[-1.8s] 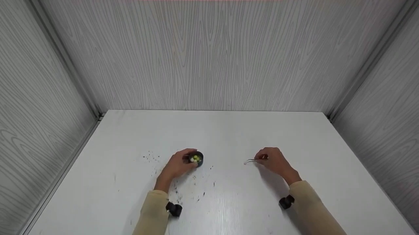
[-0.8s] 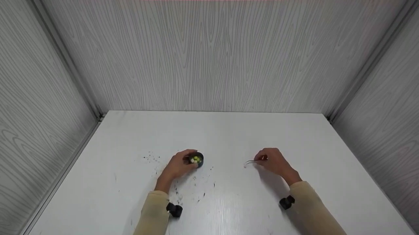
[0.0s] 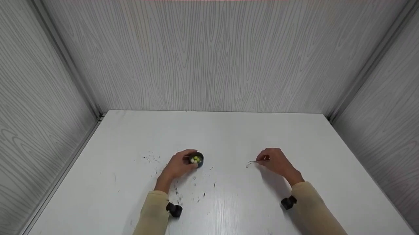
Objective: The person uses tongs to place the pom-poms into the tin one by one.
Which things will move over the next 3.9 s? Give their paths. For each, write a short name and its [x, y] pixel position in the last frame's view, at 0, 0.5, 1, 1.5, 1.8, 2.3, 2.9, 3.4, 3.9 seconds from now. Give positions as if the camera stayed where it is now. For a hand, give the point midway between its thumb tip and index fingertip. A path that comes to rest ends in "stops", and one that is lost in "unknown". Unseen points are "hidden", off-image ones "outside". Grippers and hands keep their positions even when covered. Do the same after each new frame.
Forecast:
curved metal tweezers: [258, 161] [257, 161] [236, 156] [213, 153] [210, 152] [211, 150] [222, 149] [237, 152] [253, 153]
white pom-pom: [247, 166] [246, 167] [227, 161] [202, 158] [200, 156] [200, 155] hidden hidden hidden
right hand: [255, 158] [252, 158] [233, 153] [210, 150] [207, 148] [208, 148] [218, 146] [233, 150] [247, 150]

